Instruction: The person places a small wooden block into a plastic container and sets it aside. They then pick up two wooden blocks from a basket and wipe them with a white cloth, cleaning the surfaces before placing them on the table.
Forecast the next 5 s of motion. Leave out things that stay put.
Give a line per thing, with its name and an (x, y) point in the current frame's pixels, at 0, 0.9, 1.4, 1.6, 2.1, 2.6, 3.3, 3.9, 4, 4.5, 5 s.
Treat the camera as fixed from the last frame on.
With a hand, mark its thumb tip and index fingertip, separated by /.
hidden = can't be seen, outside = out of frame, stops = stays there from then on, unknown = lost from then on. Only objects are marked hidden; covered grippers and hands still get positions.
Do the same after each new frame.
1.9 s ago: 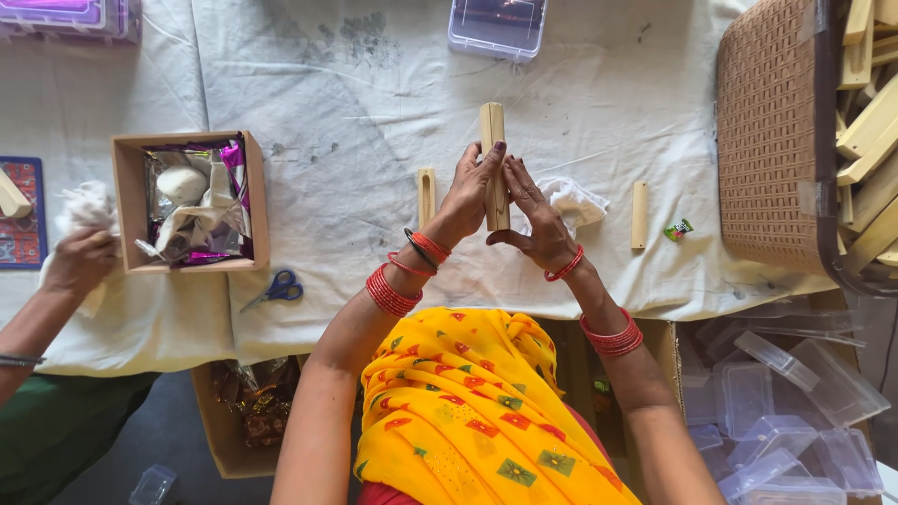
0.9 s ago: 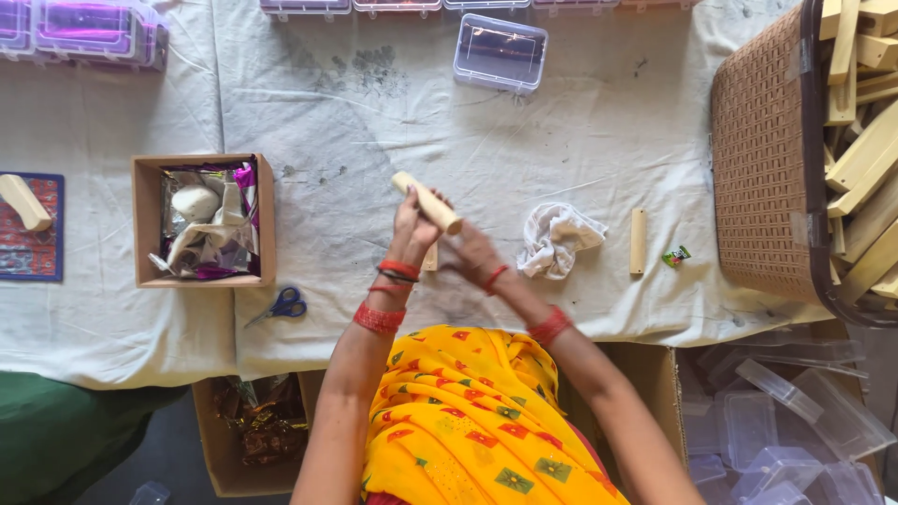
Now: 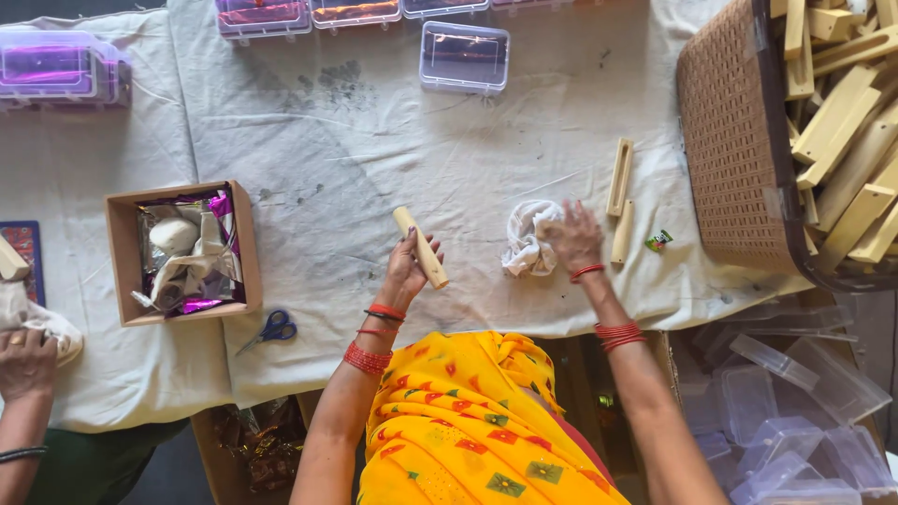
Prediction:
slotted wooden block: (420, 247) (446, 222) (422, 213) (435, 243) (432, 200) (425, 207) (420, 201) (433, 216) (440, 240) (433, 219) (421, 208)
white wiping cloth: (533, 237) (402, 284) (367, 288) (389, 235) (367, 271) (368, 296) (389, 276) (407, 261) (437, 211) (402, 267) (387, 280)
left hand: (407, 228)/(419, 233) (428, 228)/(465, 222) (413, 219)/(426, 198) (416, 225)/(435, 193) (409, 219)/(424, 194) (388, 210)/(421, 184) (397, 213)/(403, 179) (419, 218)/(430, 188) (428, 218)/(440, 193) (413, 219)/(429, 191) (400, 217)/(413, 189)
right hand: (548, 226)/(565, 200) (438, 295)/(423, 266) (426, 272)/(408, 254) (439, 229)/(424, 210) (426, 255)/(405, 242) (428, 284)/(396, 276) (443, 264)/(425, 244) (446, 252)/(432, 242) (467, 215)/(452, 196) (440, 251)/(425, 235) (427, 277)/(404, 267)

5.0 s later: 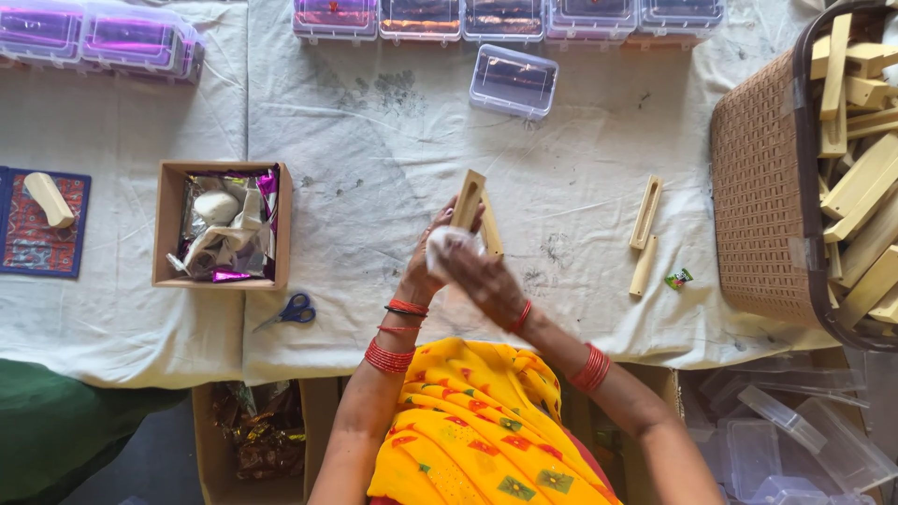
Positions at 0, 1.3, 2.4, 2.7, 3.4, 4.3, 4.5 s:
slotted wooden block: (464, 210) (477, 235) (467, 256) (459, 240) (479, 219) (491, 264) (482, 229)
white wiping cloth: (450, 250) (479, 233) (495, 215) (487, 254) (479, 269) (513, 200) (475, 251)
left hand: (445, 215)/(459, 193) (473, 228)/(479, 209) (471, 231)/(484, 217) (450, 224)/(472, 218) (461, 220)/(481, 214) (480, 235)/(503, 220) (452, 215)/(485, 206)
right hand: (460, 277)/(442, 262) (502, 253)/(483, 228) (488, 267)/(472, 241) (506, 245)/(509, 216) (493, 291)/(486, 274) (507, 225)/(503, 205) (481, 273)/(468, 263)

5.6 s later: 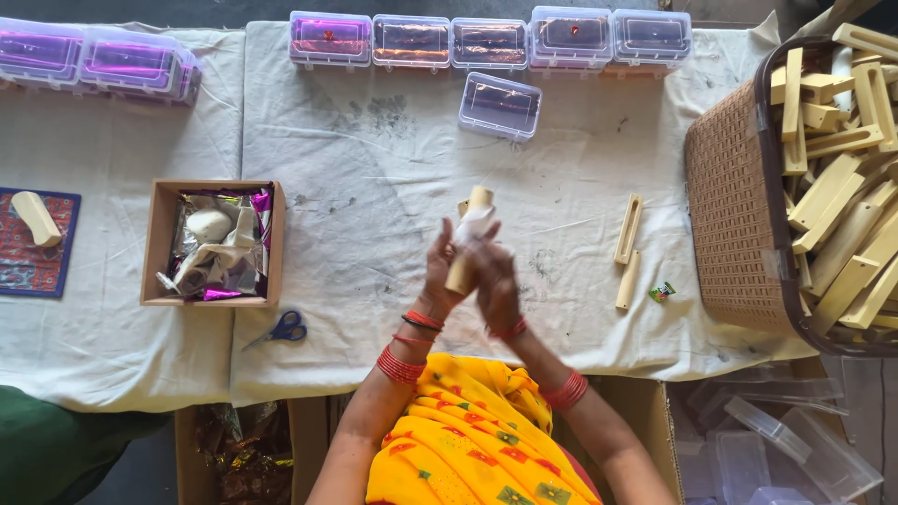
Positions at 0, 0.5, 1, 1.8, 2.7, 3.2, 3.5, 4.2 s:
slotted wooden block: (469, 244) (468, 259) (472, 261) (462, 217) (468, 227) (476, 261) (470, 230) (481, 222)
white wiping cloth: (476, 227) (488, 209) (496, 213) (466, 253) (474, 231) (490, 207) (456, 252) (465, 230)
left hand: (447, 219)/(483, 225) (457, 228)/(490, 226) (459, 235)/(488, 237) (447, 220)/(457, 199) (452, 216)/(486, 214) (449, 224)/(493, 218) (421, 225)/(467, 211) (431, 226)/(484, 222)
right hand: (476, 264)/(470, 246) (488, 246)/(487, 225) (503, 244)/(502, 219) (480, 275)/(476, 255) (482, 265)/(474, 246) (496, 247)/(488, 227) (477, 270)/(465, 258) (474, 259)/(462, 247)

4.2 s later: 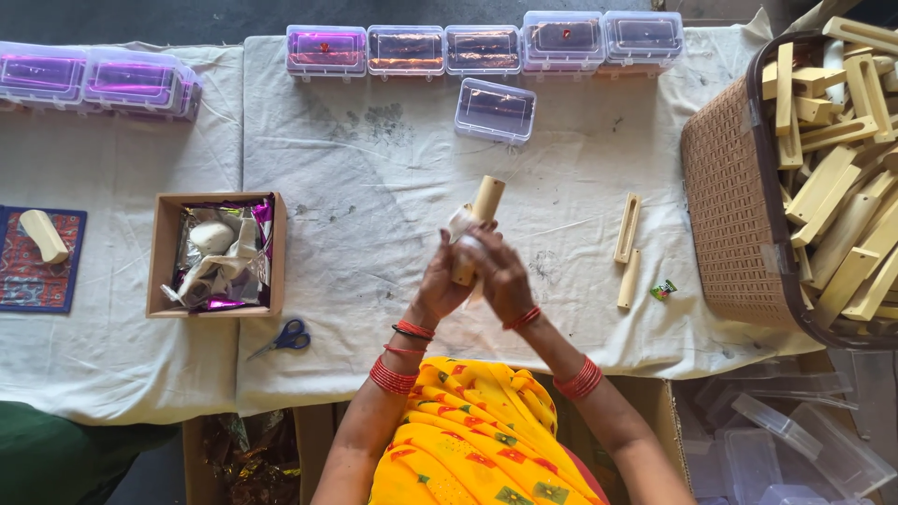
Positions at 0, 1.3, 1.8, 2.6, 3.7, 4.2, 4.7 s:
slotted wooden block: (478, 224) (468, 261) (464, 251) (471, 263) (462, 250) (455, 237) (456, 254)
white wiping cloth: (463, 233) (480, 213) (462, 243) (486, 210) (450, 253) (439, 278) (470, 238)
left hand: (429, 229)/(482, 224) (454, 248)/(471, 241) (448, 243)/(456, 225) (463, 243)/(474, 224) (441, 247)/(459, 224) (438, 239)/(451, 222) (450, 236)/(465, 228)
right hand: (473, 261)/(460, 249) (487, 248)/(480, 220) (472, 278)/(456, 261) (489, 235)/(482, 209) (475, 273)/(454, 264) (457, 305)/(434, 294) (476, 265)/(463, 251)

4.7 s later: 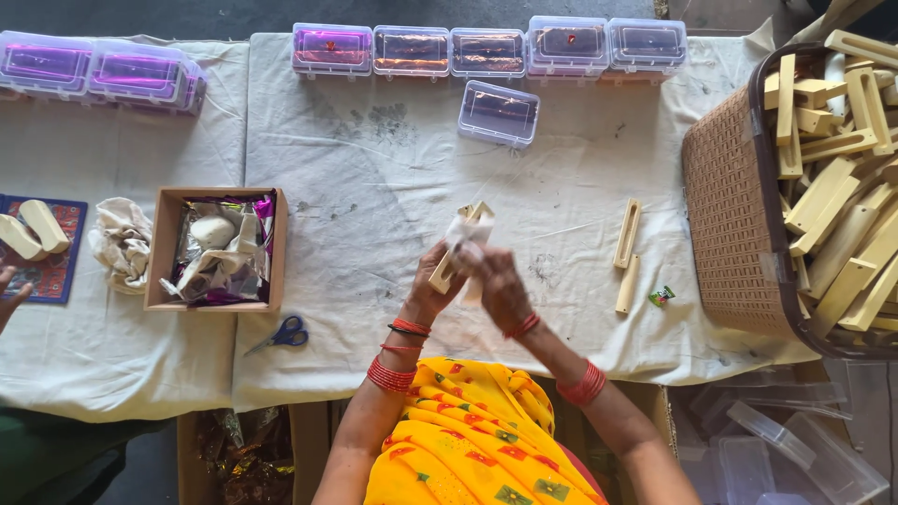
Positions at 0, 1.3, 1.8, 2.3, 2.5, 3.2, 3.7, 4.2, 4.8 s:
slotted wooden block: (455, 255) (454, 254) (461, 257) (490, 238) (494, 242) (464, 230) (468, 260) (471, 262) (477, 265)
white wiping cloth: (469, 240) (462, 278) (469, 249) (457, 259) (458, 267) (454, 258) (482, 206) (489, 208) (497, 207)
left hand: (449, 237)/(465, 229) (449, 241)/(460, 224) (453, 243)/(468, 227) (441, 245)/(459, 241) (435, 262)/(475, 239) (440, 240)/(455, 216) (459, 249)/(473, 225) stops
right hand: (475, 267)/(462, 252) (472, 303)/(447, 286) (490, 274)/(481, 257) (473, 292)/(445, 280) (471, 297)/(443, 285) (472, 288)/(445, 272) (489, 244)/(477, 216) (491, 240)/(483, 209) (501, 241)/(488, 213)

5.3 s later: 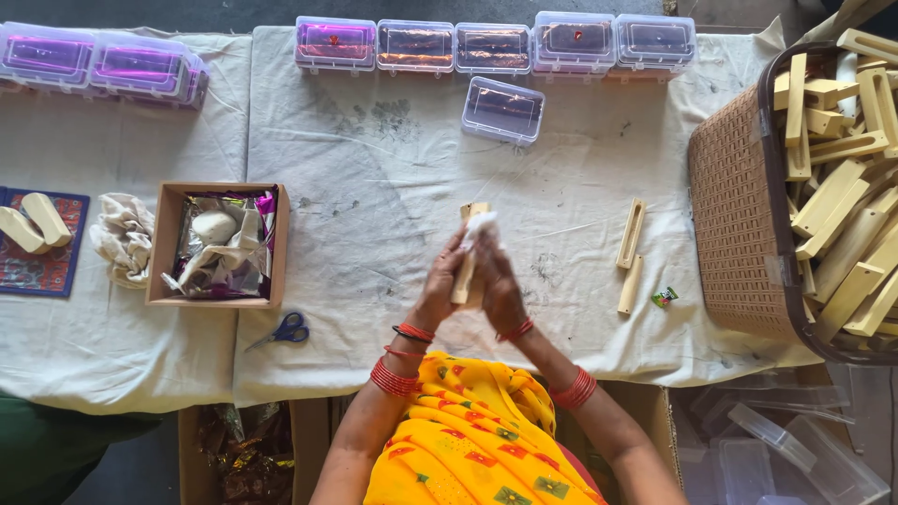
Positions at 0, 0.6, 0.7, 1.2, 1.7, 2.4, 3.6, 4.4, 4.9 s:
slotted wooden block: (467, 261) (465, 249) (476, 259) (472, 255) (464, 224) (469, 222) (450, 231) (465, 255) (454, 233)
white wiping cloth: (480, 229) (479, 237) (501, 214) (484, 224) (468, 261) (466, 254) (462, 270) (472, 223) (456, 265)
left hand: (460, 245)/(464, 218) (461, 242)/(473, 222) (474, 249)/(483, 234) (472, 274)/(470, 240) (433, 219)/(465, 205) (433, 223)/(463, 211) (444, 229)/(451, 202) (456, 251)/(458, 203) (438, 230)/(442, 203)
right hand: (482, 264)/(479, 236) (474, 270)/(466, 246) (494, 248)/(497, 219) (485, 259)/(479, 235) (474, 296)/(460, 273) (481, 287)/(462, 265) (472, 309)/(454, 282) (485, 263)/(465, 245) (475, 291)/(450, 277)

